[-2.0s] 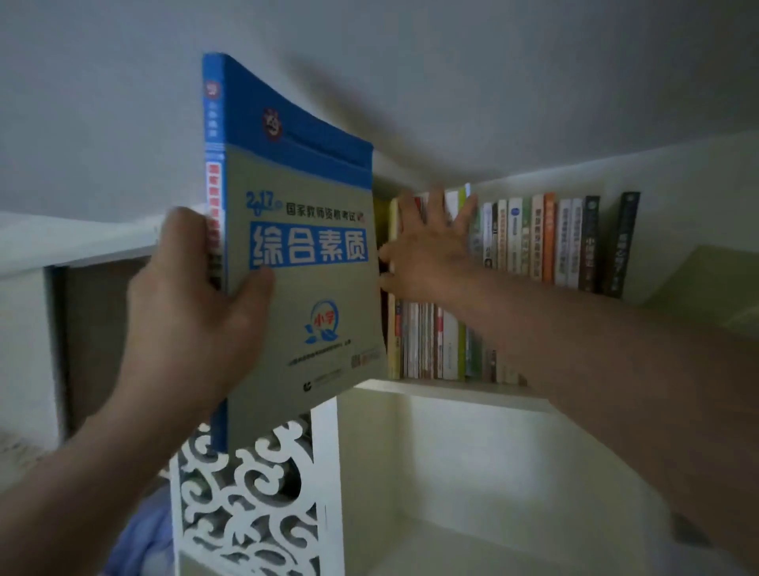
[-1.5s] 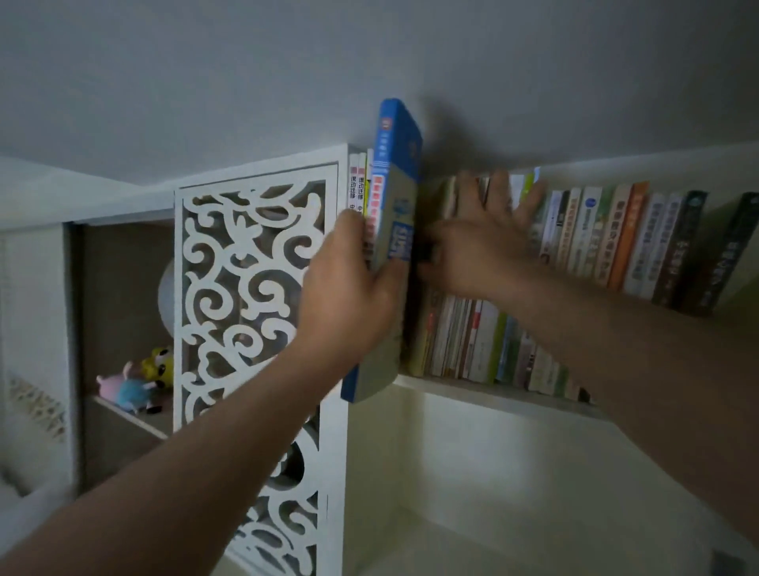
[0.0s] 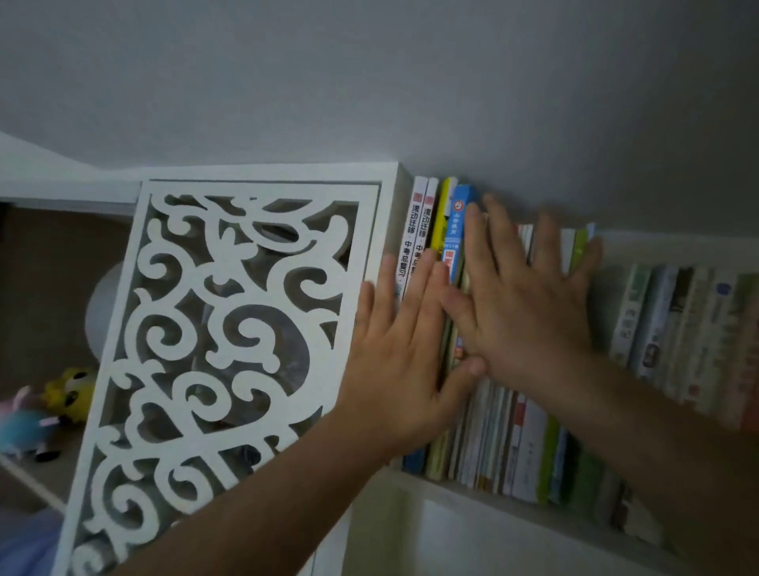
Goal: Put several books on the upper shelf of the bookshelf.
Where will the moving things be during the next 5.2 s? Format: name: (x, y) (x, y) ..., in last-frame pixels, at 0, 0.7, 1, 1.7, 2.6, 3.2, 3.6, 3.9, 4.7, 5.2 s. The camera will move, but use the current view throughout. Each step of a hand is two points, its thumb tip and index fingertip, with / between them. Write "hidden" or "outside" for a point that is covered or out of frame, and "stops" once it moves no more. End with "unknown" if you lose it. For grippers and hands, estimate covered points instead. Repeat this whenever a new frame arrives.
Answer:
blue and cream textbook: (446, 285) hidden hidden hidden (418, 298) (418, 298) (418, 298) (418, 298) hidden hidden
left hand: (471, 349)/(437, 267) outside outside outside outside outside outside outside outside unknown
right hand: (444, 275)/(476, 211) outside outside outside outside outside outside outside outside unknown

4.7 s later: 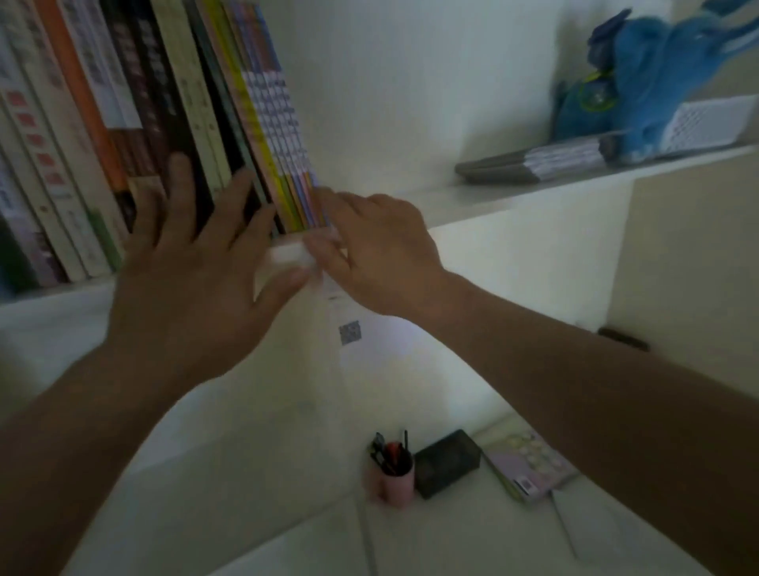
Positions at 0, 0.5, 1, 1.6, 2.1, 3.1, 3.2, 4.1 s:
cream book with red title: hidden (668, 486) (668, 486) (642, 458) (617, 486) (653, 561) (647, 555) (632, 523)
left hand: (298, 259)/(256, 194) (497, 442)/(490, 417) (582, 500)/(561, 465) (564, 482)/(550, 450) (561, 482)/(549, 453) (616, 551)/(589, 514) (608, 538)/(586, 515) (567, 502)/(540, 449)
right hand: (314, 239)/(325, 197) (544, 444)/(522, 408) (667, 517)/(655, 482) (662, 473)/(659, 467) (647, 486)/(630, 477) (629, 501)/(618, 486) (661, 513)/(652, 493) (660, 540)/(658, 517)

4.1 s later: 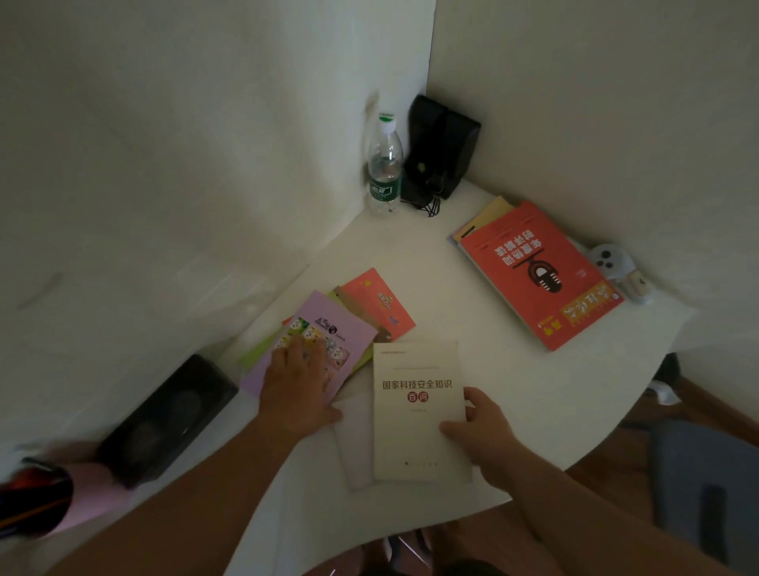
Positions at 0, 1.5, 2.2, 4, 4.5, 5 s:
cream book with red title: (419, 411) (373, 375) (398, 411) hidden hidden hidden
purple children's book: (312, 348) (424, 414) (397, 402) hidden hidden hidden
left hand: (345, 412)/(317, 340) (379, 418)/(384, 415) (382, 424)/(381, 403) unknown
right hand: (443, 432)/(446, 399) (445, 396)/(441, 398) (411, 425)/(403, 399) unknown

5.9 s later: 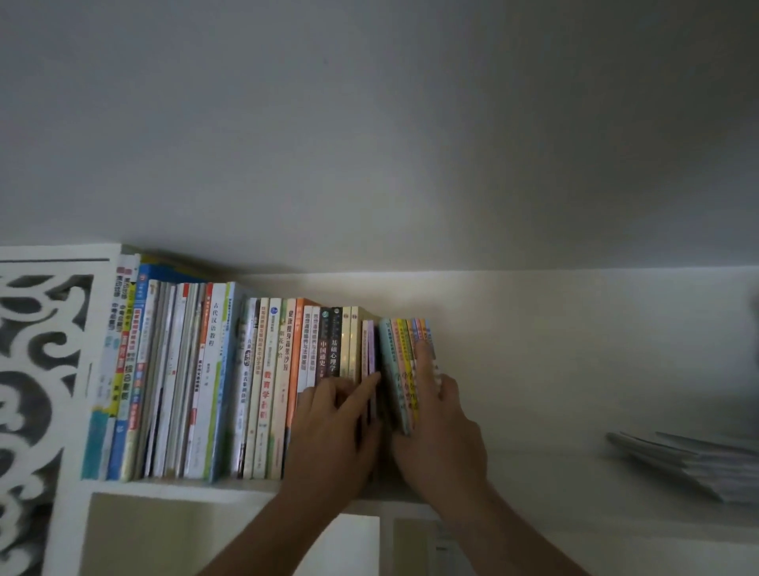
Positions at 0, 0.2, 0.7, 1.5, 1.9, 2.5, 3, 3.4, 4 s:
bunch of thin colorful books: (406, 368) (397, 362) (405, 369) (417, 409) stops
cream book with red title: (365, 362) (365, 382) (366, 376) hidden hidden hidden hidden hidden hidden
purple children's book: (372, 362) (372, 393) (373, 383) hidden hidden hidden hidden hidden hidden
left hand: (376, 424)/(372, 375) (361, 449)/(359, 397) (356, 441)/(357, 407) outside outside outside outside outside outside
right hand: (384, 416)/(424, 340) (388, 415)/(405, 346) (380, 417)/(399, 348) outside outside outside outside outside outside

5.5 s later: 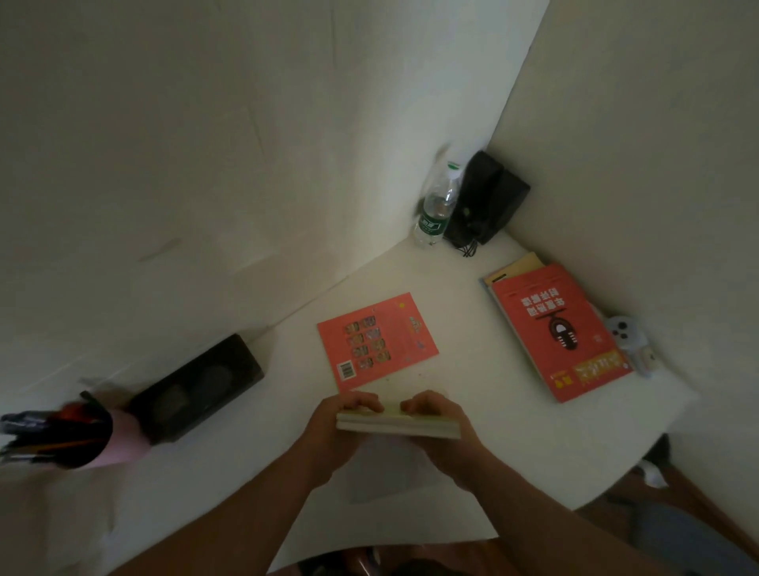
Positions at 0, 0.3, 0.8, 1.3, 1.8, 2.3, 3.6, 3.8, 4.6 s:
green children's book: (397, 428) (375, 416) (332, 393) (225, 459) outside hidden hidden hidden hidden
brown book with portrait: (397, 418) (393, 388) (382, 392) (259, 442) outside hidden hidden hidden hidden
left hand: (367, 433)/(382, 413) (393, 399)/(393, 377) (327, 329)/(374, 344) (171, 336)/(190, 315) unknown
right hand: (401, 434)/(405, 414) (393, 406)/(399, 382) (384, 394)/(370, 382) (254, 453)/(231, 452) outside unknown

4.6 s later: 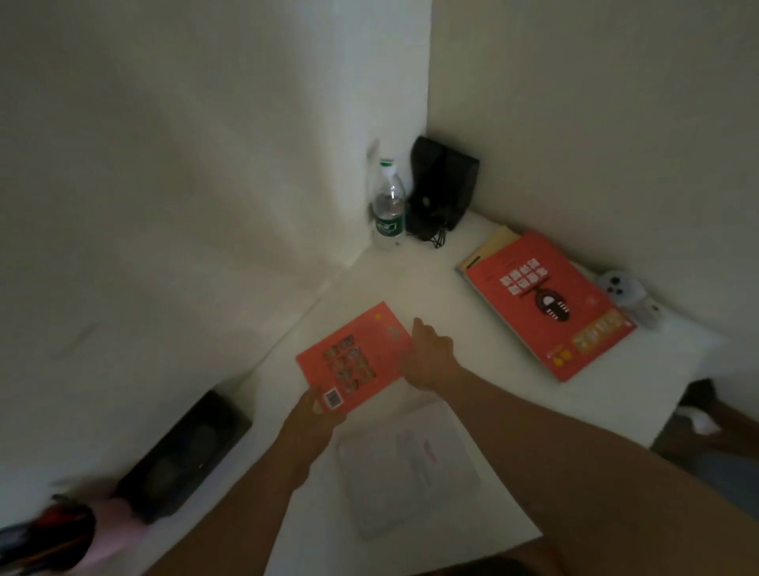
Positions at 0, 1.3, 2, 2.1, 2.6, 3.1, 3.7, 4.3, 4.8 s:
red children's encyclopedia: (357, 359) (433, 388) (459, 409) (450, 409) (433, 419) (453, 403) (399, 349) (341, 327) (192, 385)
white book with red deer: (407, 467) (413, 484) (341, 442) (335, 444) (329, 442) (393, 415) (400, 422) (355, 389) outside
left hand: (350, 411)/(337, 384) (394, 482)/(371, 430) (364, 497)/(348, 424) (381, 510)/(351, 427) (285, 426)/(316, 412) (352, 457)/(376, 414) (394, 425)/(391, 401) (359, 405)/(345, 385) outside/(212, 549)
right hand: (398, 349)/(415, 324) (446, 379)/(446, 370) (470, 405)/(469, 397) (462, 403)/(460, 394) (431, 407)/(452, 389) (436, 360)/(396, 394) (406, 421)/(426, 410) (358, 404)/(365, 382) outside/(262, 510)

